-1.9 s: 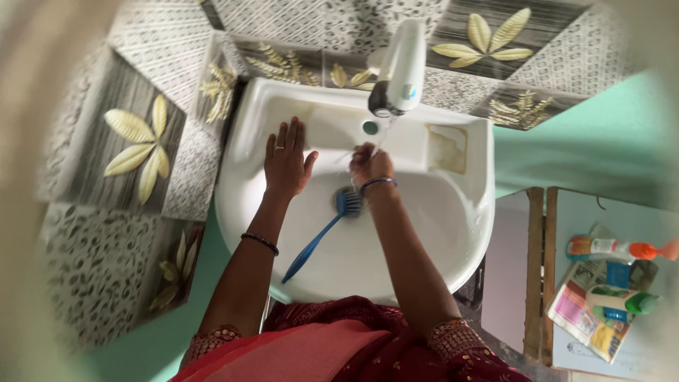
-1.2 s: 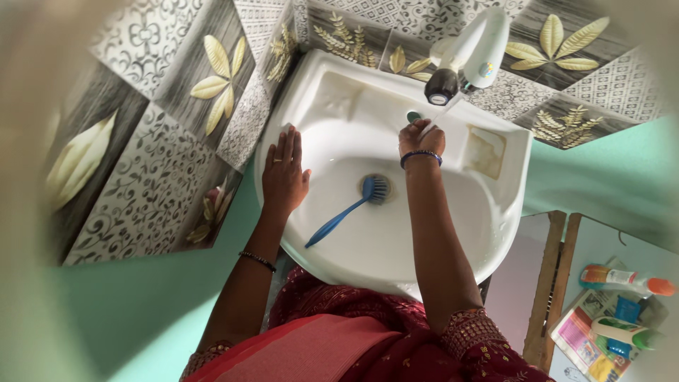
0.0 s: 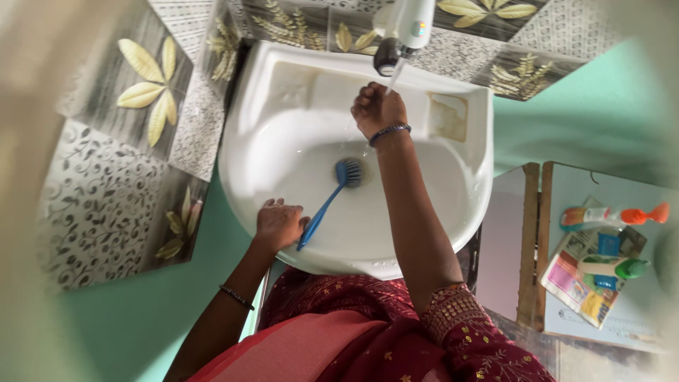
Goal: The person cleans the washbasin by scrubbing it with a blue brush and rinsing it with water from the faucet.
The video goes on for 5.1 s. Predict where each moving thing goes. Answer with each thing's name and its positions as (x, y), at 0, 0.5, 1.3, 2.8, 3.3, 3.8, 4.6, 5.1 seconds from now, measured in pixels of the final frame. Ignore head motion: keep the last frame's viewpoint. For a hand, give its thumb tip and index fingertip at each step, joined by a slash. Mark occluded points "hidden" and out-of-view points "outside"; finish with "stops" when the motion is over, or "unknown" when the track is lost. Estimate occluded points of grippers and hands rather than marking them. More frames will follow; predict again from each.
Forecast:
blue scrub brush: (330, 199) (326, 201) (322, 202) (281, 195) (304, 175) stops
left hand: (309, 219)/(293, 221) (326, 216)/(314, 210) (318, 223)/(307, 209) (252, 213)/(266, 192) (240, 176)/(227, 156) (271, 208)/(235, 183) (325, 230)/(318, 225) (367, 285)/(350, 258)
right hand: (377, 85)/(374, 87) (429, 124)/(426, 137) (429, 226)/(452, 200) (382, 92)/(380, 90) (306, 142)/(306, 146) (280, 210)/(278, 220) (387, 81)/(387, 86) (373, 93)/(378, 102)

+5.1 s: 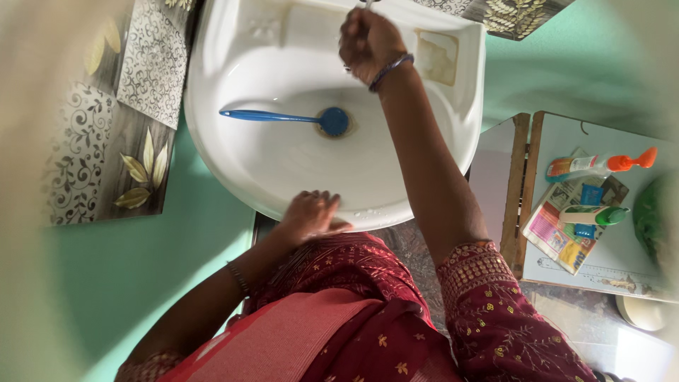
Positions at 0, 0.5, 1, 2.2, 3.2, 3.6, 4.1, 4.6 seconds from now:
blue scrub brush: (292, 118) (292, 118) (292, 118) (292, 118) (310, 153) (311, 140) (318, 122) (340, 112)
left hand: (348, 227)/(333, 202) (396, 196)/(390, 195) (401, 210)/(401, 194) (307, 195)/(298, 178) (314, 157)/(309, 150) (328, 123)/(325, 127) (318, 120)/(323, 123) (343, 89)/(353, 98)
right hand: (355, 13)/(360, 22) (347, 165)/(359, 180) (397, 185)/(390, 193) (313, 212)/(318, 196) (363, 56)/(360, 52) (317, 85)/(305, 92) (354, 32)/(349, 41) (335, 49)/(333, 60)

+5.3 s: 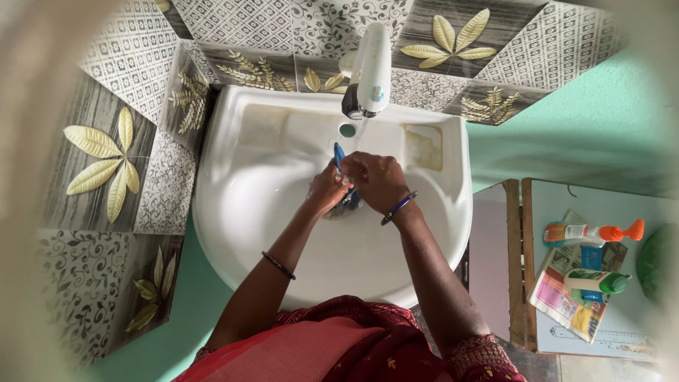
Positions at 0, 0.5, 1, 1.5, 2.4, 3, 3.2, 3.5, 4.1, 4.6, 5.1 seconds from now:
blue scrub brush: (344, 175) (352, 202) (374, 204) (361, 192) (375, 197) (368, 202) (396, 212) (350, 219) (356, 220) stops
left hand: (350, 181)/(344, 164) (360, 216)/(366, 199) (295, 228)/(293, 217) (295, 221)/(290, 211) (263, 237)/(259, 235) (263, 238)/(259, 236) (263, 240)/(260, 236) (284, 213)/(282, 207) (347, 88)/(370, 101) (349, 88)/(364, 102) (356, 99)/(364, 106)
right hand: (348, 167)/(343, 162) (367, 201)/(357, 219) (394, 219)/(389, 210) (378, 201)/(377, 195) (393, 207)/(392, 200) (375, 204)/(383, 202) (408, 214)/(416, 219) (357, 222)/(363, 226) (364, 224)/(369, 229) stops

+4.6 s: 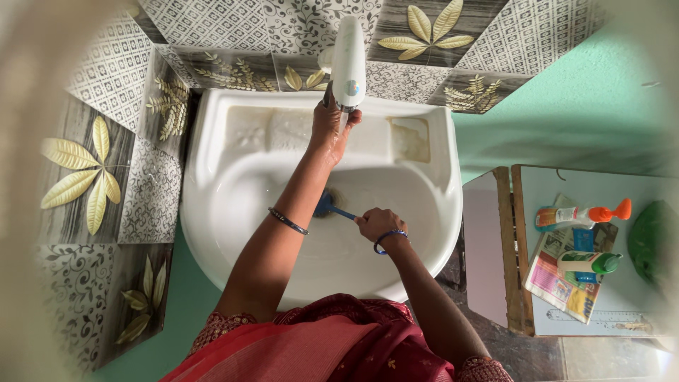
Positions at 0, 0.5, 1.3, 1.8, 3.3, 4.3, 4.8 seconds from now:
blue scrub brush: (350, 215) (350, 215) (352, 216) (354, 214) (360, 146) (292, 156) (260, 159)
left hand: (334, 82)/(350, 95) (342, 93)/(351, 99) (348, 98)/(344, 102) (345, 133)/(332, 123) (263, 236)/(242, 207) (262, 235)/(243, 210) (260, 238)/(243, 213)
right hand: (357, 219)/(363, 223) (358, 219)/(363, 224) (359, 220)/(364, 227) (362, 218)/(368, 223) (370, 156)/(373, 159) (305, 168)/(312, 170) (270, 172)/(279, 171)

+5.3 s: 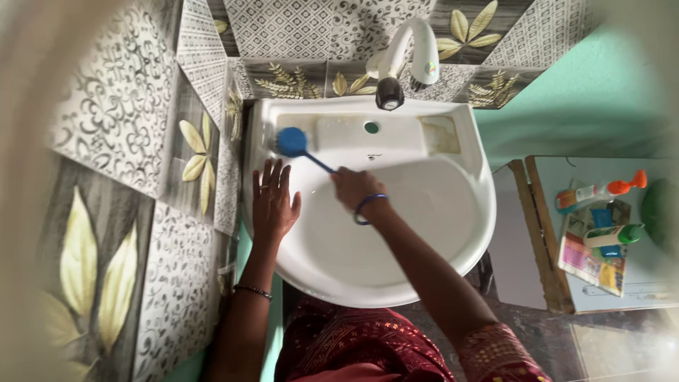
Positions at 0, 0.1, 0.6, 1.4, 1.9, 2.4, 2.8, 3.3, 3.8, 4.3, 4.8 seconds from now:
blue scrub brush: (323, 166) (341, 157) (333, 166) (330, 147) (369, 154) (332, 180) (393, 175) (353, 175) (403, 177) (372, 179) (376, 179)
left hand: (297, 193)/(286, 166) (297, 190)/(285, 165) (297, 191)/(282, 163) (298, 189)/(284, 165) (297, 187)/(284, 163) (297, 189)/(283, 165) (296, 190)/(284, 166) (317, 182)/(303, 142) (333, 182)/(305, 143) (359, 212)/(355, 195) (356, 203)/(356, 219)
right hand: (336, 174)/(343, 177) (348, 167)/(353, 173) (343, 181)/(352, 185) (336, 162)/(341, 166) (377, 170)/(383, 176) (341, 198)/(348, 202) (397, 188)/(402, 196) (359, 189)/(366, 197) (403, 190)/(407, 199) (366, 179)/(359, 202) (365, 182)/(358, 205)

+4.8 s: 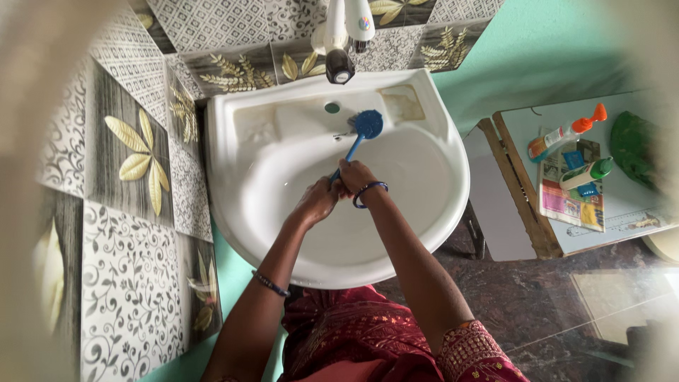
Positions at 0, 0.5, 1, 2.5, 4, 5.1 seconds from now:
blue scrub brush: (351, 153) (350, 151) (339, 147) (333, 137) (320, 142) (318, 125)
left hand: (335, 181)/(339, 197) (339, 181)/(339, 190) (337, 176)/(342, 178) (336, 164)/(336, 175) (302, 169)/(296, 150) (303, 126)/(300, 120)
right hand: (342, 160)/(341, 184) (343, 179)/(347, 174) (334, 161)/(336, 165) (330, 142)/(330, 167) (322, 149)/(316, 124) (323, 135)/(313, 123)

